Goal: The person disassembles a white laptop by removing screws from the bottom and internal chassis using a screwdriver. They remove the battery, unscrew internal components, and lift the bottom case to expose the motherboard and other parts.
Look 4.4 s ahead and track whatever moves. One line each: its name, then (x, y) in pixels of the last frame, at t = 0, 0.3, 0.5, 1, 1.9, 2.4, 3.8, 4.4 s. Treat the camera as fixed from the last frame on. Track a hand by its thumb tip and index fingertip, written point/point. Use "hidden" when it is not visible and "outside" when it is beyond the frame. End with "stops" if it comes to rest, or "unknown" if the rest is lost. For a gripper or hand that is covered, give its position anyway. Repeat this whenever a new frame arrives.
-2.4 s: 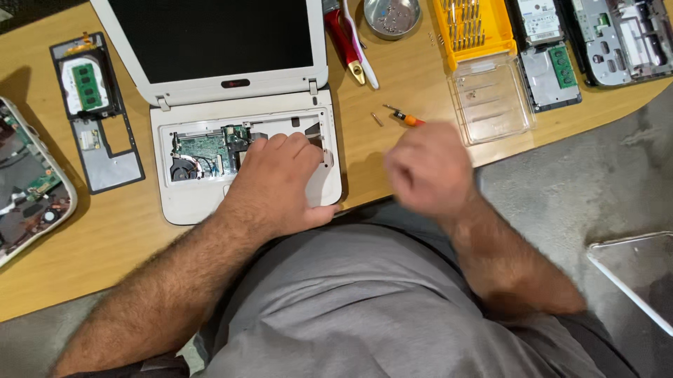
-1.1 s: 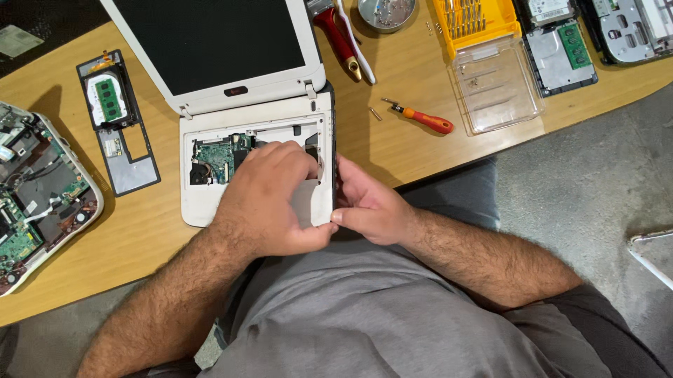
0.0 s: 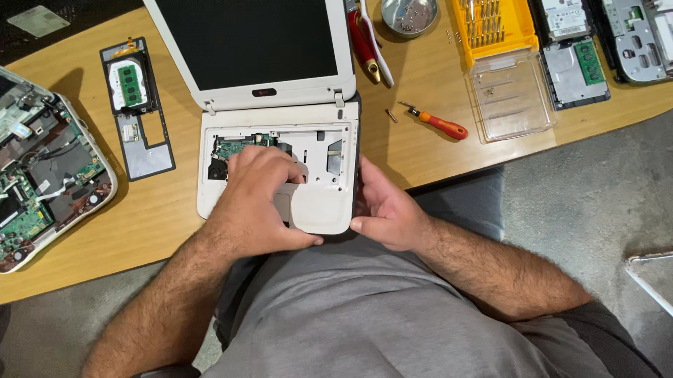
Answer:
white laptop: (271, 111) (270, 111) (269, 112) (268, 113) (283, 115) (280, 116) (271, 120) (252, 126)
left hand: (317, 246)/(300, 182) (318, 245)/(298, 184) (318, 246)/(300, 184) (313, 247)/(292, 186) (326, 256)/(309, 188) (325, 210)/(303, 190) (277, 228)/(283, 189) (242, 209)/(242, 207)
right hand: (347, 222)/(333, 151) (348, 219)/(334, 150) (348, 219)/(336, 149) (350, 208)/(333, 148) (353, 237)/(354, 141) (346, 247)/(355, 142) (361, 225)/(356, 138) (350, 204)/(346, 125)

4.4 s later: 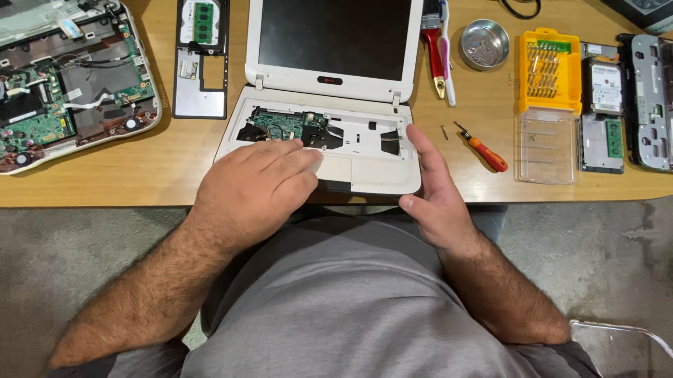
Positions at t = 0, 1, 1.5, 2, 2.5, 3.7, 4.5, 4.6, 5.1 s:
white laptop: (326, 101) (328, 103) (329, 84) stops
red and orange screwdriver: (483, 150) (480, 142) (468, 134) (466, 127) (378, 93) (371, 98) (367, 95) (366, 96) (362, 99)
left hand: (312, 174)/(312, 172) (323, 203)/(322, 187) (334, 205)/(333, 179) (363, 129)/(372, 107) (350, 97)/(354, 84) (341, 85)/(340, 85) (327, 84)/(326, 92) (328, 89)/(325, 95) (328, 91)/(332, 93)
right hand: (404, 200)/(416, 127) (468, 147)/(482, 127) (465, 136)/(467, 127) (454, 124)/(456, 128) (348, 103)/(360, 102) (358, 105)/(358, 106) (350, 100)/(355, 85) (349, 102)/(353, 88) (354, 100)/(352, 100)

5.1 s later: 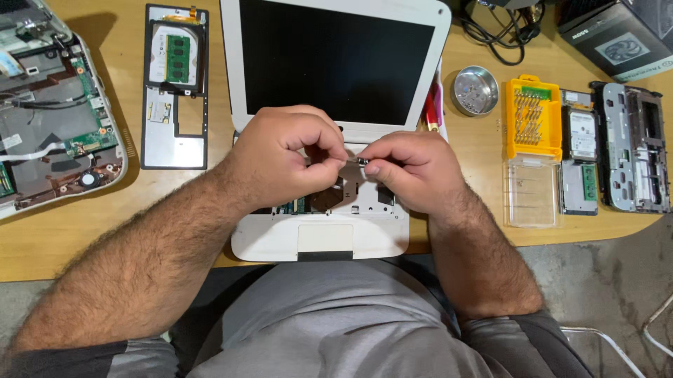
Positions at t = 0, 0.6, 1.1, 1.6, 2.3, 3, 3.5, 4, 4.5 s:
white laptop: (328, 136) (328, 136) (328, 136) (328, 136) (326, 149) (322, 156) (322, 153) (321, 151) (319, 147)
red and orange screwdriver: (370, 163) (369, 164) (392, 196) (420, 232) (417, 292) (444, 281) (437, 284) (424, 291) (424, 281)
left hand: (335, 157)/(341, 163) (340, 158)/(342, 167) (341, 156)/(346, 157) (358, 223)/(371, 171) (323, 260)/(363, 217) (325, 257)/(362, 209) (326, 251)/(364, 209) (330, 252)/(365, 207) (328, 253)/(365, 204)
right hand: (362, 165)/(358, 162) (360, 162)/(356, 157) (392, 227)/(365, 186) (403, 248)/(385, 216) (390, 287)/(392, 278) (420, 274)/(421, 271) (414, 273)/(415, 274) (403, 274)/(406, 273) (403, 266)/(403, 266)

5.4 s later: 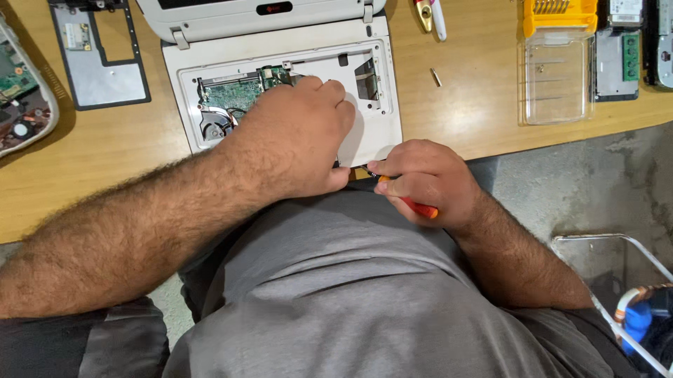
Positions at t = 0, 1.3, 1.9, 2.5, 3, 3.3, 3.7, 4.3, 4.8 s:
red and orange screwdriver: (406, 197) (397, 203) (399, 203) (397, 204) (367, 210) (347, 209) stops
left hand: (347, 173)/(337, 120) (324, 185)/(333, 104) (297, 180)/(291, 130) (300, 177)/(292, 131) (305, 176)/(297, 131) (304, 175)/(302, 132) (273, 195)/(292, 135) (255, 194)/(251, 130) (254, 193)/(243, 130)
right hand: (381, 185)/(383, 188) (373, 185)/(385, 194) (372, 184)/(382, 193) (368, 188)/(372, 192) (342, 200)/(340, 199) (324, 195)/(320, 193) (325, 198)/(320, 195) (324, 203)/(322, 199) (326, 200)/(324, 199)

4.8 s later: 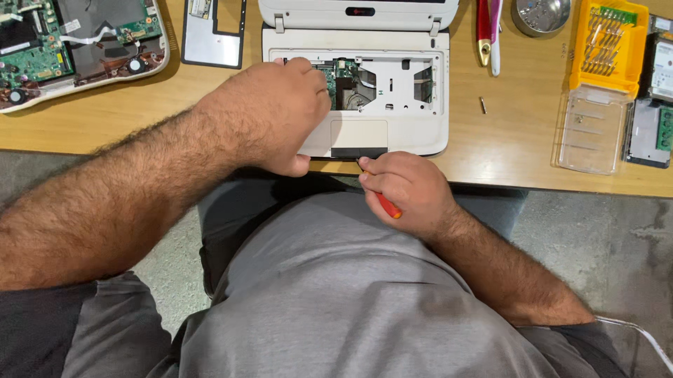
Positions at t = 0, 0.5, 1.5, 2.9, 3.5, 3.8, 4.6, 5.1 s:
left hand: (303, 165)/(309, 110) (300, 164)/(307, 115) (344, 166)/(335, 126) (310, 154)/(292, 99) (330, 144)/(325, 128) (311, 152)/(337, 128) (280, 154)/(277, 148) (292, 165)/(291, 114)

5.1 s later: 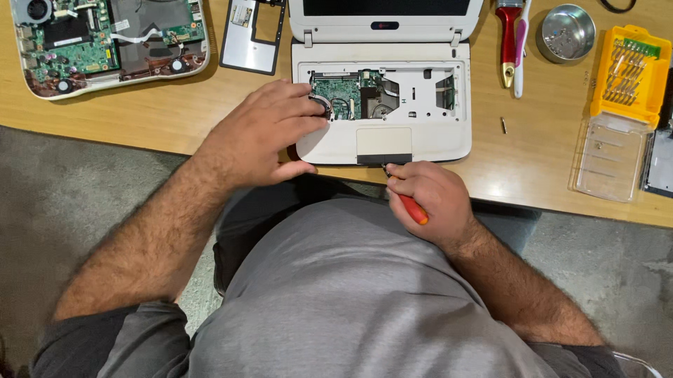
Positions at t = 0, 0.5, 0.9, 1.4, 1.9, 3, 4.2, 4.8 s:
white laptop: (383, 63) (383, 64) (380, 66) (379, 71) (376, 72) (371, 72) (380, 70) (380, 71)
red and orange screwdriver: (408, 201) (416, 207) (389, 199) (379, 200) (374, 207) (368, 216) (406, 207) (408, 206)
left hand: (318, 171)/(322, 122) (325, 176)/(326, 129) (319, 160)/(323, 128) (334, 165)/(325, 110) (331, 164)/(318, 124) (334, 163)/(318, 124) (345, 179)/(323, 131) (342, 180)/(324, 129)
right hand: (387, 190)/(386, 188) (392, 201)/(391, 197) (368, 197)/(367, 190) (356, 197)/(361, 187) (354, 204)/(355, 198) (352, 206)/(352, 204) (391, 208)/(389, 207) (394, 205)/(392, 204)

